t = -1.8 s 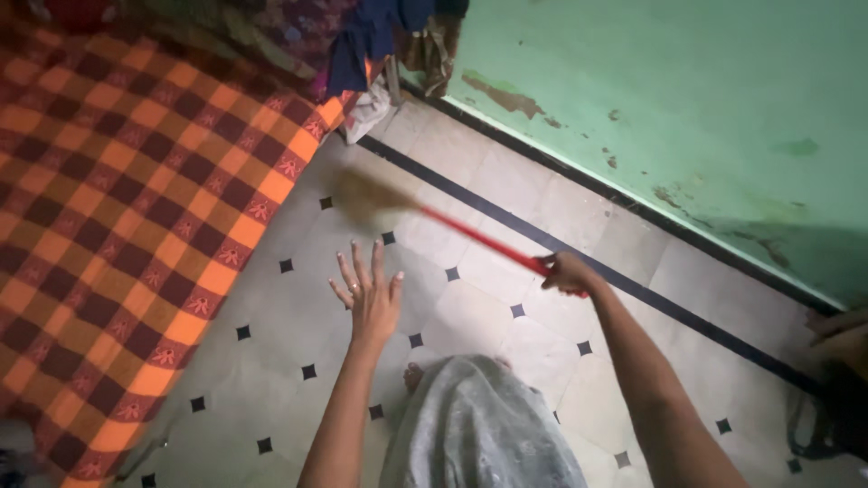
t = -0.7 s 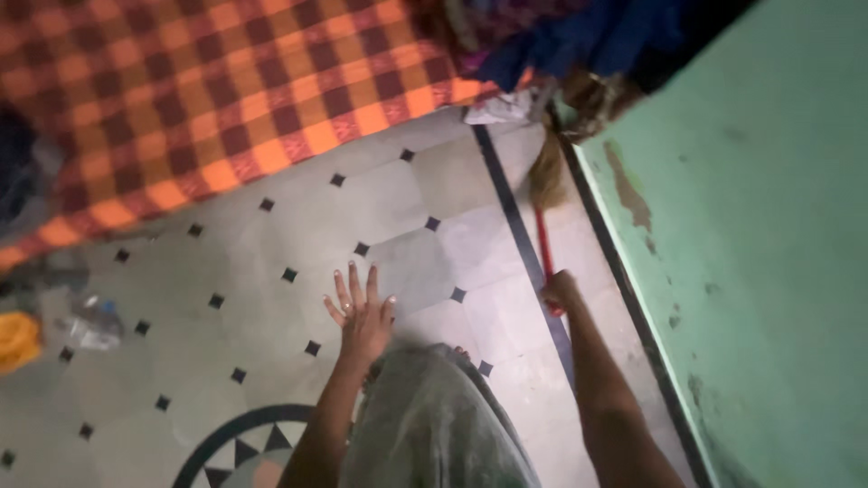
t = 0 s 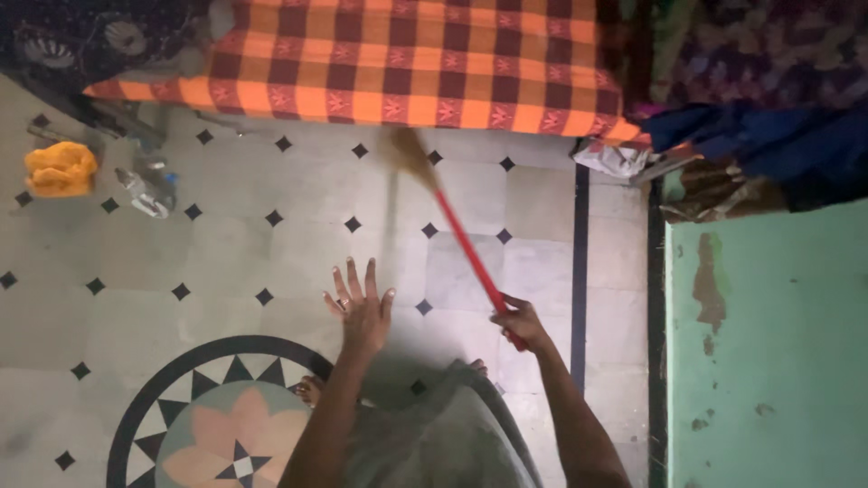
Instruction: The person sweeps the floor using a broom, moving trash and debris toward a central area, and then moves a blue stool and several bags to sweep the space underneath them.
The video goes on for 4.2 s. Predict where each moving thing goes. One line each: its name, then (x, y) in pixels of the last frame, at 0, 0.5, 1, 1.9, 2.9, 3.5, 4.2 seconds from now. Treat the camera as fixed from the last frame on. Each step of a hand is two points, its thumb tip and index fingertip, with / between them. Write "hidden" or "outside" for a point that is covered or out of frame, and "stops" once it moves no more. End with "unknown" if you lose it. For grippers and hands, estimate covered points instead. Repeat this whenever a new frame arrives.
red-handled grass broom: (454, 226) (366, 227) (201, 207) (211, 159) (243, 174) (155, 230) (110, 293)
left hand: (393, 291)/(372, 261) (265, 306)/(243, 280) (205, 280)/(178, 255) (184, 240)/(160, 222) (162, 254)/(135, 241) (109, 301)/(75, 289) (15, 394)/outside
right hand: (493, 318)/(498, 295) (363, 308)/(369, 295) (243, 277)/(248, 256) (244, 212)/(248, 199) (303, 249)/(300, 220) (218, 283)/(219, 263) (159, 345)/(163, 343)

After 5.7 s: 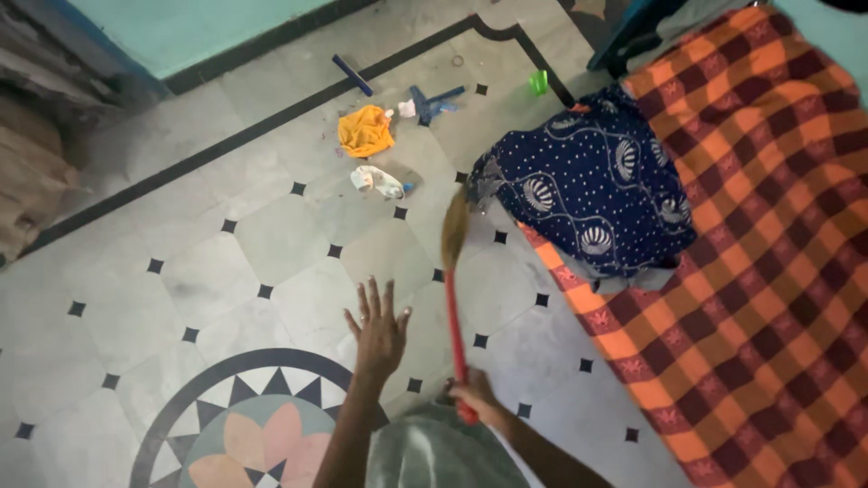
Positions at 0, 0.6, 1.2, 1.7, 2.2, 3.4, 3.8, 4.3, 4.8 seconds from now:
red-handled grass broom: (452, 298) (426, 194) (444, 310) (412, 198) (314, 298) (302, 185) (412, 117) (460, 46) (263, 128)
crumpled yellow bag: (365, 131) (365, 131) (365, 131) (365, 131) (365, 131) (365, 131) (391, 102) (532, 23) (554, 54)
crumpled white wrapper: (377, 180) (377, 180) (377, 180) (377, 180) (377, 180) (377, 180) (377, 180) outside outside
left hand: (407, 312)/(387, 283) (363, 314)/(343, 288) (309, 331)/(289, 304) (247, 320)/(229, 296) (256, 272)/(235, 246) (297, 156)/(278, 142) (246, 154)/(230, 142) (223, 120)/(209, 107) (245, 107)/(229, 90)
right hand: (450, 385)/(452, 369) (451, 291)/(459, 264) (518, 345)/(517, 330) (451, 276)/(459, 274) (400, 321)/(401, 315) (382, 223)/(383, 217) (449, 167)/(455, 173) (460, 91)/(459, 112) (353, 186)/(352, 175)

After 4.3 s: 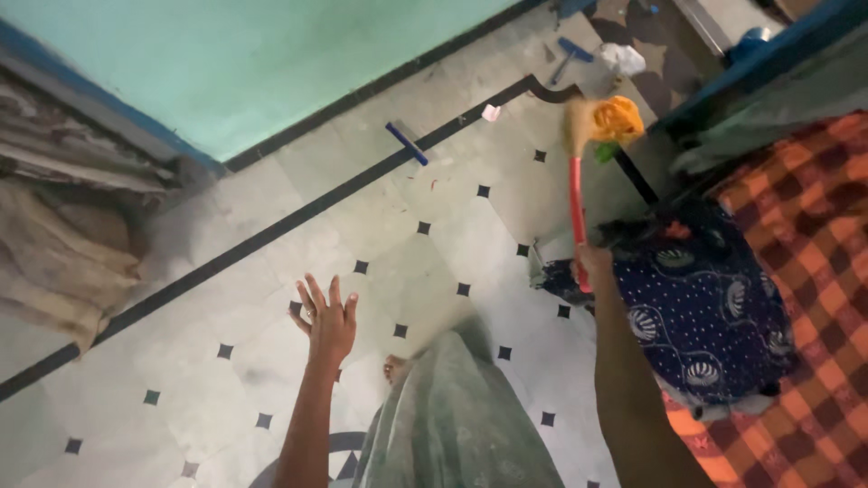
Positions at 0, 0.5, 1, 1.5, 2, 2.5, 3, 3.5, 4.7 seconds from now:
red-handled grass broom: (576, 194) (371, 271) (469, 222) (469, 190) (342, 219) (533, 117) (420, 135) (437, 67) (537, 36)
crumpled white wrapper: (623, 58) (646, 43) stops
long dark blue box: (407, 144) (407, 144) (407, 144) (414, 98) (421, 63) outside outside stops
small pale pink scrap: (491, 113) (491, 113) (491, 113) (545, 61) (559, 62) stops
left hand: (356, 298)/(337, 279) (378, 285)/(357, 262) (320, 309)/(301, 291) (321, 256)/(300, 234) (308, 219)/(285, 200) (367, 143)/(349, 126) (426, 80)/(416, 63) (342, 48)/(340, 28) outside
right hand: (576, 239)/(575, 260) (465, 331)/(460, 315) (507, 276)/(511, 277) (503, 265)/(509, 261) (417, 258)/(422, 255) (544, 168)/(551, 176) (475, 194)/(483, 189) (468, 118)/(469, 123) (545, 93)/(548, 96)

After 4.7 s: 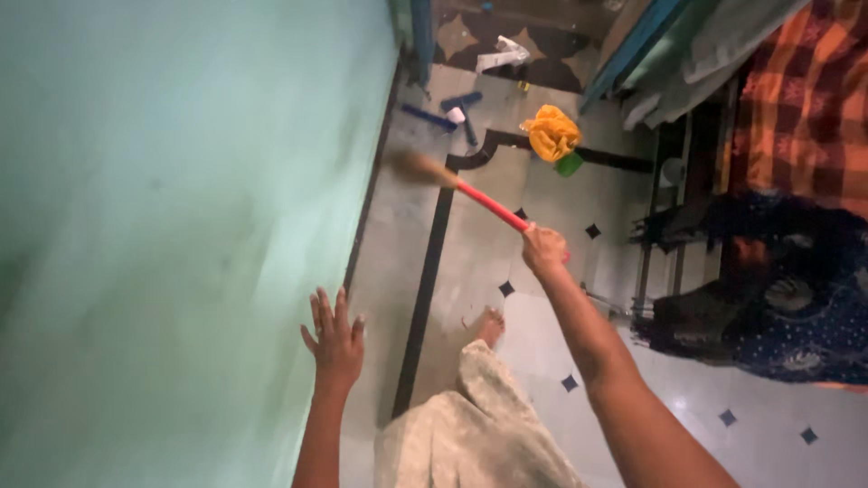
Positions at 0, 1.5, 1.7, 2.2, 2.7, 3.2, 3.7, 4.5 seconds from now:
red-handled grass broom: (475, 194) (520, 167) (501, 156) (559, 349) (512, 243) (547, 277) (553, 262) (484, 261)
thin bent metal rod: (599, 301) (599, 301) (599, 301) (562, 238) (525, 176) (488, 113) stops
left hand: (363, 317)/(343, 290) (397, 173)/(391, 138) (412, 186)/(412, 153) (443, 232)/(448, 204) (437, 204)/(444, 173) (468, 206)/(476, 176) (479, 224)/(487, 197) (459, 222)/(466, 197)
right hand: (532, 240)/(535, 237) (540, 238)/(542, 241) (511, 262)/(515, 264) (502, 411)/(522, 406) (469, 315)/(479, 303) (488, 402)/(513, 384) (504, 328)/(514, 325) (435, 325)/(450, 324)

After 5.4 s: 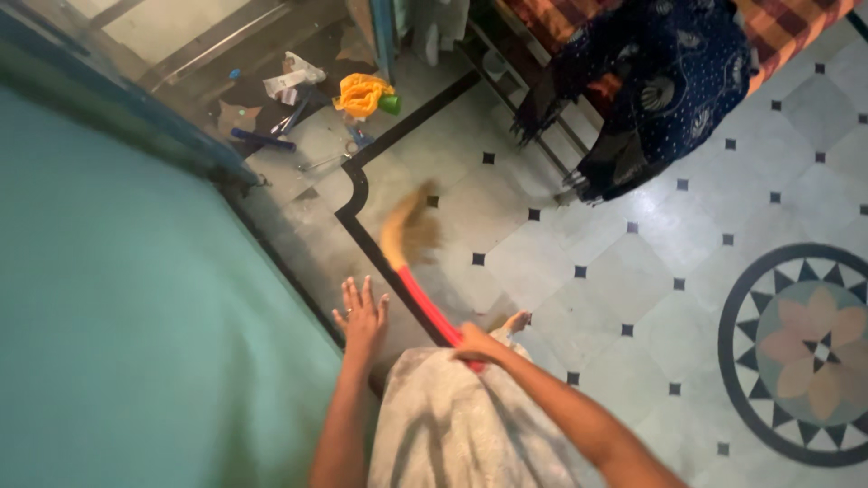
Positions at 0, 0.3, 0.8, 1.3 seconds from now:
red-handled grass broom: (411, 285) (371, 217) (526, 196) (425, 149)
crumpled yellow bag: (361, 94) (361, 94) (361, 94) (366, 2)
small green plastic cup: (389, 103) (389, 103) (389, 103) (363, 98)
left hand: (385, 298)/(365, 278) (372, 289)/(350, 269) (355, 256)/(332, 238) (370, 200)/(344, 190)
right hand: (450, 355)/(453, 346) (439, 292)/(435, 274) (548, 268)/(552, 250) (493, 202)/(481, 185)

